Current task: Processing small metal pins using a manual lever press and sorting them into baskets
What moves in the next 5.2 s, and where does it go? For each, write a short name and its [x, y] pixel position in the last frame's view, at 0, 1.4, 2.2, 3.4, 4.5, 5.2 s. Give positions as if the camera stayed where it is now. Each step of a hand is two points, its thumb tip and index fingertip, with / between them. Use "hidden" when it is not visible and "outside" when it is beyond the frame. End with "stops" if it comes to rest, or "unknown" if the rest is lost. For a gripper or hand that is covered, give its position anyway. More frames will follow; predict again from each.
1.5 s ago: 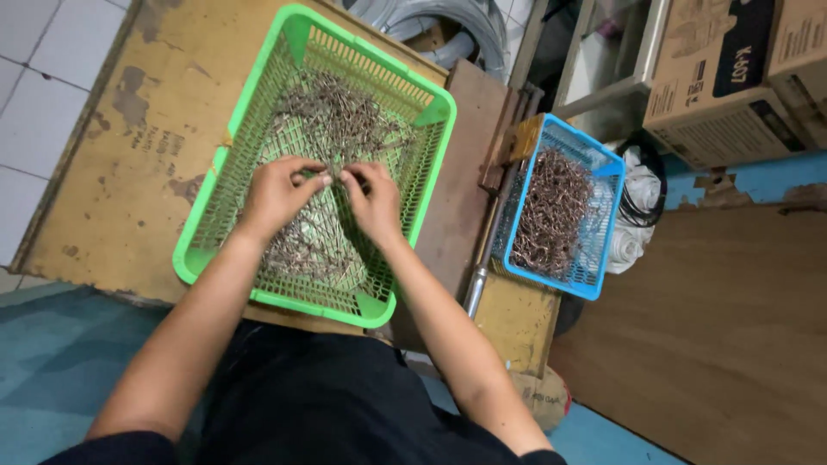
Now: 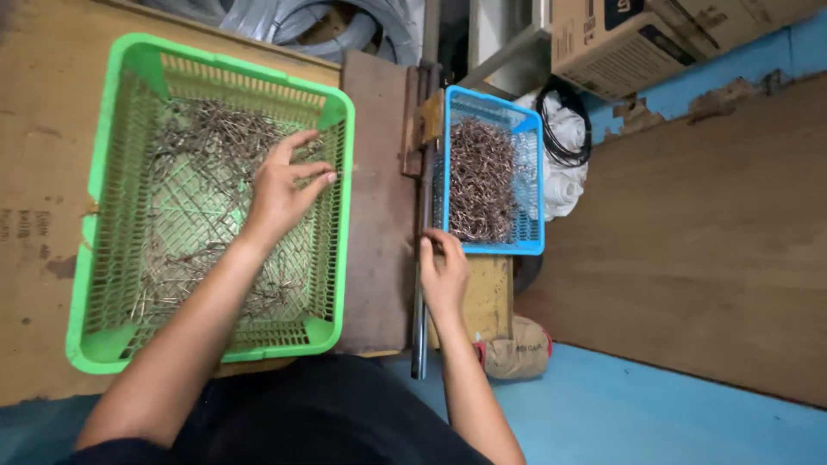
steel press lever: [424, 245] [444, 251] [453, 246] [432, 251] [431, 250] [427, 246]
small bunch of metal pins: [349, 171] [414, 141] [416, 143] [427, 144] stops
left hand: [332, 177]/[331, 168] [399, 133]/[393, 121] [404, 141]/[394, 114] [420, 134]/[420, 120] [420, 143]/[420, 125] [422, 134]/[423, 125]
right hand: [425, 240]/[425, 231] [448, 250]/[439, 251] [460, 245]/[453, 246] [431, 248]/[421, 252] [432, 243]/[414, 284] [431, 247]/[416, 286]

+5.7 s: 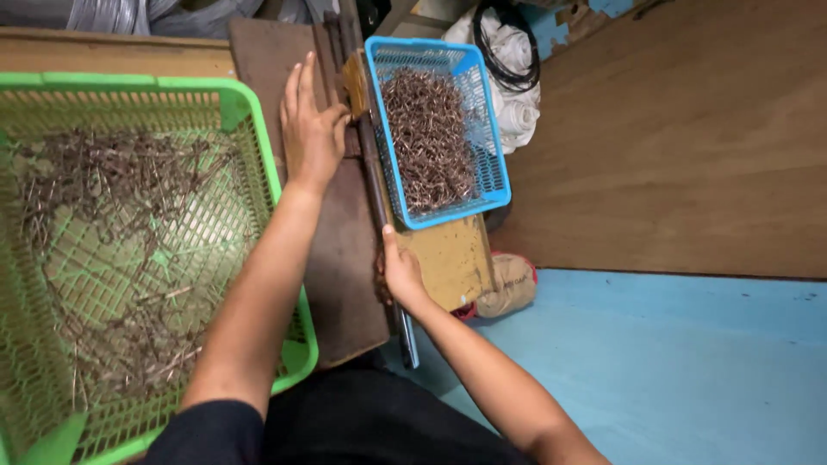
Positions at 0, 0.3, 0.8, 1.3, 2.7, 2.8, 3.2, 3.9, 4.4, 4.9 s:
steel press lever: [384, 232] [385, 239] [423, 219] [396, 238] [385, 242] stops
small bunch of metal pins: [357, 119] [356, 119] [359, 134] [345, 158] hidden hidden hidden hidden hidden hidden
left hand: [346, 117]/[346, 117] [344, 117]/[348, 113] [348, 133]/[347, 127] [329, 164]/[324, 154] [457, 113]/[452, 60] [472, 87]/[463, 48] [381, 103]/[380, 87] [202, 348]/[188, 337] [190, 326]/[173, 305] [194, 319]/[190, 297]
right hand: [390, 227]/[380, 274] [394, 232]/[382, 258] [475, 204]/[414, 237] [431, 225]/[387, 252] [497, 90]/[499, 96] [527, 80]/[527, 84] [450, 106]/[454, 107] [245, 334]/[236, 315] [235, 333]/[232, 327] [236, 338]/[229, 324]

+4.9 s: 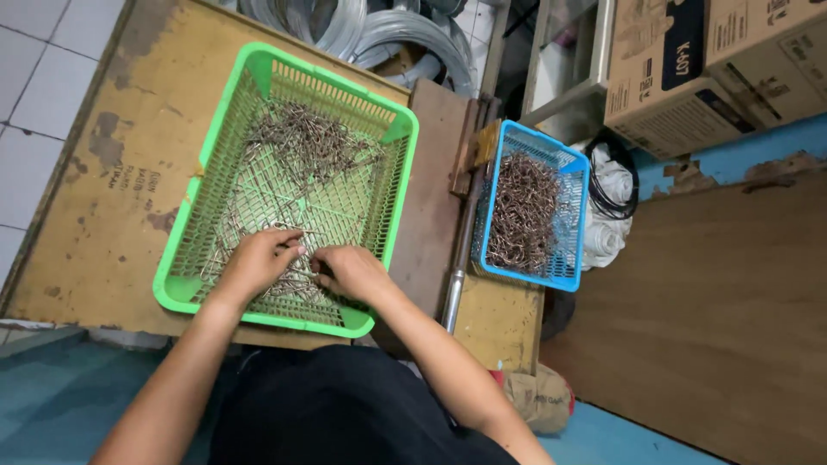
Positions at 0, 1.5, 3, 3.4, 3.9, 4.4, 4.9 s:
steel press lever: [460, 264] [460, 264] [460, 264] [457, 264] [499, 252] [496, 255] [494, 259]
small bunch of metal pins: [308, 252] [331, 215] [366, 171] [441, 160] [458, 157] stops
left hand: [301, 252]/[305, 237] [314, 217]/[318, 209] [344, 172]/[342, 167] [424, 159]/[423, 156] [440, 153]/[440, 151] [439, 157]/[440, 154] [440, 156]/[441, 146]
right hand: [319, 282]/[320, 269] [344, 219]/[359, 189] [466, 263]/[477, 256] [458, 268]/[451, 266] [520, 253]/[495, 260] [517, 255]/[491, 261] [514, 259]/[489, 264]

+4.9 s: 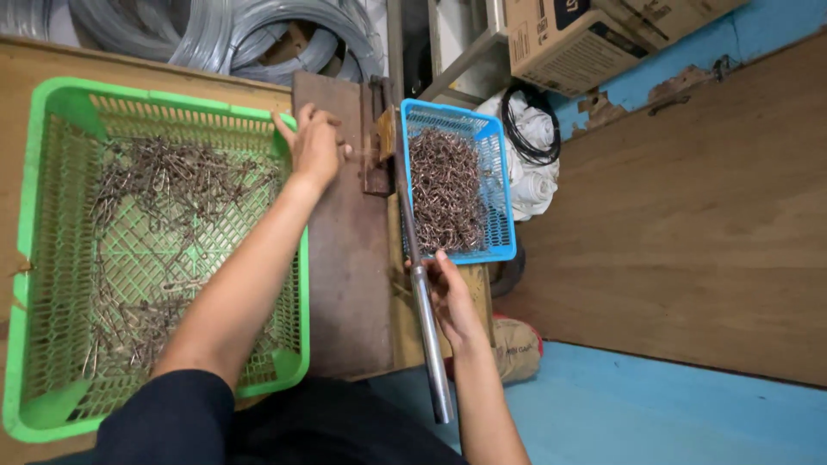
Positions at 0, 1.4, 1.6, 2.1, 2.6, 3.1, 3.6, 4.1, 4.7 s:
steel press lever: [416, 260] [396, 262] [394, 264] [392, 263] [390, 265] [390, 260] [389, 262] [390, 264] [407, 258]
small bunch of metal pins: [362, 152] [388, 158] [388, 158] [388, 158] [389, 161] [385, 158] [385, 160] [382, 157] [379, 163]
left hand: [343, 151]/[340, 139] [372, 157]/[368, 156] [373, 155]/[368, 148] [370, 158]/[370, 154] [372, 150]/[373, 147] [374, 153]/[371, 154] [377, 156]/[372, 155] [373, 154]/[371, 153] [370, 163]/[370, 157]
right hand: [438, 252]/[416, 261] [400, 266]/[396, 266] [399, 266]/[394, 266] [401, 255]/[386, 298] [392, 263]/[381, 306] [388, 261]/[375, 305] [386, 260]/[374, 304] [392, 264]/[385, 273] [434, 236]/[414, 259]

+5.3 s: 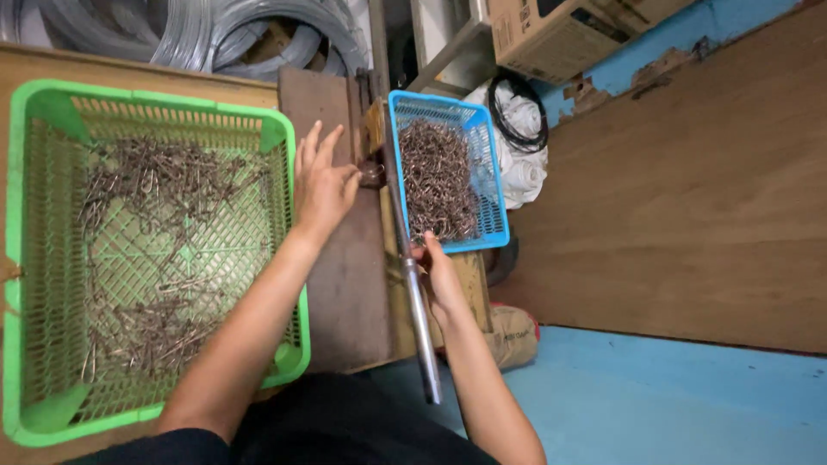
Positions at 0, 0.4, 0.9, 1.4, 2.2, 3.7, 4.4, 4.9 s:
steel press lever: [407, 253] [384, 257] stops
small bunch of metal pins: [371, 173] [366, 173] [399, 186] hidden hidden hidden hidden hidden
small bunch of metal pins: hidden hidden hidden hidden hidden [234, 264] [290, 213] [339, 199]
left hand: [362, 178]/[357, 174] [354, 178]/[351, 172] [388, 187]/[386, 181] [472, 163]/[469, 161] [226, 249]/[223, 243] [228, 254]/[227, 247] [267, 227]/[265, 213] [315, 207]/[317, 198]
right hand: [427, 233]/[410, 256] [377, 260]/[387, 261] [416, 187]/[421, 183] [494, 176]/[500, 183] [245, 253]/[243, 243] [231, 275]/[232, 266] [313, 197]/[313, 190] [367, 196]/[360, 190]

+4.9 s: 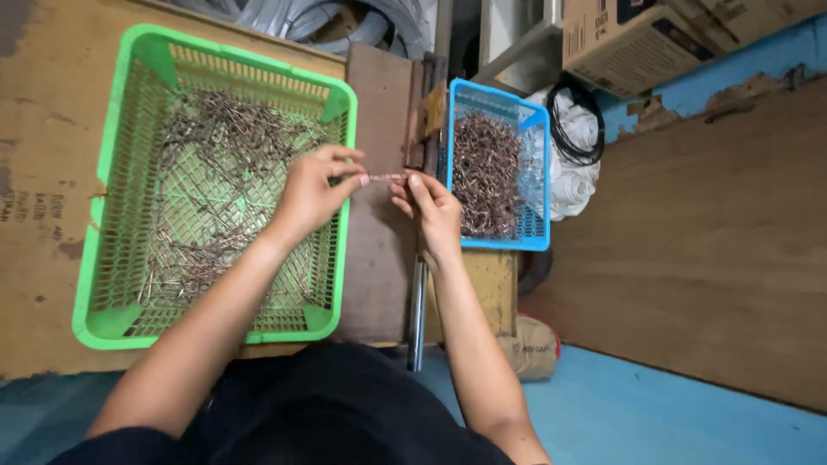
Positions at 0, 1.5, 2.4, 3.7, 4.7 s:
steel press lever: [421, 253] [449, 241] [430, 244] [426, 236] [422, 244]
small bunch of metal pins: [386, 177] [413, 138] [427, 138] stops
left hand: [363, 181]/[366, 172] [398, 134]/[395, 125] [417, 135]/[415, 136] [424, 128]/[418, 130] [418, 135]/[417, 131]
right hand: [413, 178]/[407, 171] [463, 238]/[441, 242] [429, 243]/[416, 243] [434, 227]/[415, 268] [430, 240]/[412, 251]

